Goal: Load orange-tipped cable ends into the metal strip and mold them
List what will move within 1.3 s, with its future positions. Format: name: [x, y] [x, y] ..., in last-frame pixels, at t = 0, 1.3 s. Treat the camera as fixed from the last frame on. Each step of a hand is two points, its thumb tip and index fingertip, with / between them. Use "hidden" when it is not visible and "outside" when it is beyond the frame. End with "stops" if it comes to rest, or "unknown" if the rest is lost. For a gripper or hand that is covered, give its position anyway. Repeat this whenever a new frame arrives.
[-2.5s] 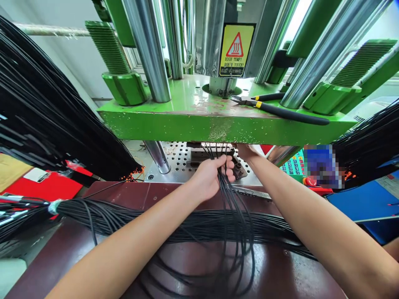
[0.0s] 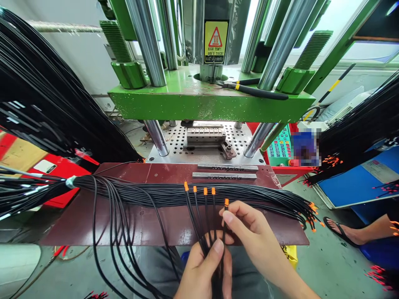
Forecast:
bunch of orange-tipped black cables: [212, 237] [225, 238]
left hand: [221, 239]/[229, 242] [242, 254]/[239, 283]
right hand: [224, 210]/[224, 220] [208, 209]/[210, 209]

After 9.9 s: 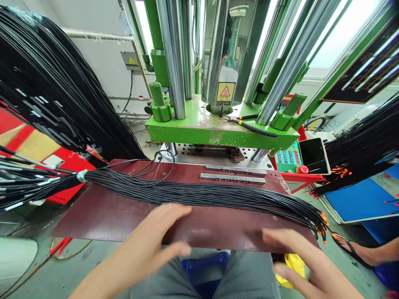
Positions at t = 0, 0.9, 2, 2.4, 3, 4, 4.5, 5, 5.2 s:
bunch of orange-tipped black cables: hidden [187, 183] [194, 180] [194, 179] [236, 182] [261, 234] [225, 232] [234, 236] [234, 230]
left hand: [180, 246]/[184, 213] [185, 182]/[188, 185] [193, 182]/[196, 181] [192, 181]/[195, 179] [188, 184]/[191, 184] [280, 275]/[283, 292] [227, 257]/[225, 283] [235, 259]/[239, 282] [238, 244]/[240, 261]
right hand: [268, 256]/[261, 225] [197, 187]/[195, 181] [202, 179]/[203, 181] [205, 181]/[205, 182] [314, 189]/[312, 185] [245, 214]/[245, 216] [253, 173]/[248, 163] [243, 189]/[232, 185] [242, 191]/[230, 185]

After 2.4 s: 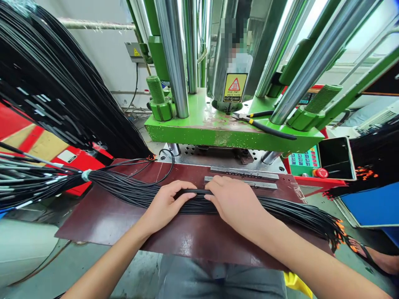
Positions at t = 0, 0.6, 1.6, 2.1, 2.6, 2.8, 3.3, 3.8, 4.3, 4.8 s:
slotted metal strip: [244, 173] [244, 173] [244, 173] [244, 173] [244, 173] [244, 173] [244, 173] [241, 172] [239, 192] [230, 205]
bunch of orange-tipped black cables: [196, 192] [246, 197] [282, 283] [232, 265] [245, 278] [244, 270] [208, 243] [211, 237] [217, 244] [220, 248]
left hand: [194, 194]/[197, 191] [189, 198]/[192, 197] outside outside outside [250, 291]/outside [217, 204]/[222, 211] [231, 217]/[222, 215] [237, 223]/[233, 230] [237, 230]/[231, 246]
right hand: [209, 195]/[209, 195] [349, 212]/[346, 207] [259, 249]/[258, 248] [270, 192]/[262, 176] [256, 216]/[243, 207] [256, 218]/[239, 206] [271, 176]/[263, 171] [265, 178]/[263, 179] [254, 206]/[245, 216] [244, 220]/[241, 235]

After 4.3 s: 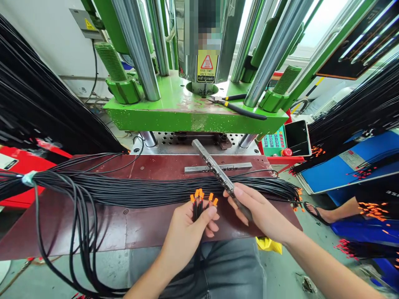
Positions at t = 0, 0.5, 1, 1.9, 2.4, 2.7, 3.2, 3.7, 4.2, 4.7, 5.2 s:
slotted metal strip: [219, 176] [212, 195] [211, 195] [213, 196] [208, 197] [214, 196] [212, 197] [212, 196] [209, 199] [208, 199] [217, 195]
left hand: [218, 206]/[214, 214] [218, 213]/[214, 230] [219, 207]/[216, 224] [215, 209]/[214, 216] [216, 209]/[211, 221] [204, 201]/[204, 206] [210, 206]/[209, 212] [199, 200]/[204, 207] [203, 201]/[207, 204] [206, 199]/[206, 213] [175, 189]/[184, 196]
right hand: [233, 187]/[226, 198] [225, 203]/[223, 217] [222, 204]/[221, 216] [225, 204]/[220, 215] [220, 209]/[223, 222] [224, 202]/[219, 214] [223, 205]/[225, 219] [223, 204]/[217, 215] [222, 207]/[218, 218] [219, 210]/[218, 221] [229, 200]/[221, 211]

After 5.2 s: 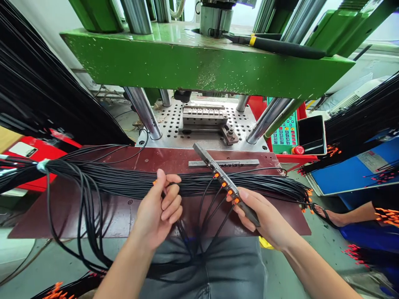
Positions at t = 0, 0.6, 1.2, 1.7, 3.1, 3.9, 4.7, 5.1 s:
slotted metal strip: [224, 181] [221, 186] [213, 188] [205, 186] [218, 189] [235, 180] [208, 149] [209, 151]
bunch of orange-tipped black cables: [201, 226] [203, 230] [200, 229] [198, 221] [199, 224] [216, 214] [216, 193] [216, 192]
left hand: [170, 169]/[181, 180] [197, 187]/[194, 186] [199, 187]/[197, 189] [197, 184]/[192, 194] [196, 180]/[194, 182] [196, 158]/[197, 163] [191, 161]/[191, 163] [191, 162]/[192, 165]
right hand: [239, 189]/[227, 202] [235, 196]/[227, 211] [231, 201]/[227, 216] [223, 204]/[226, 217] [231, 199]/[225, 212] [251, 182]/[243, 197] [223, 151]/[222, 155] [225, 153]/[220, 152]

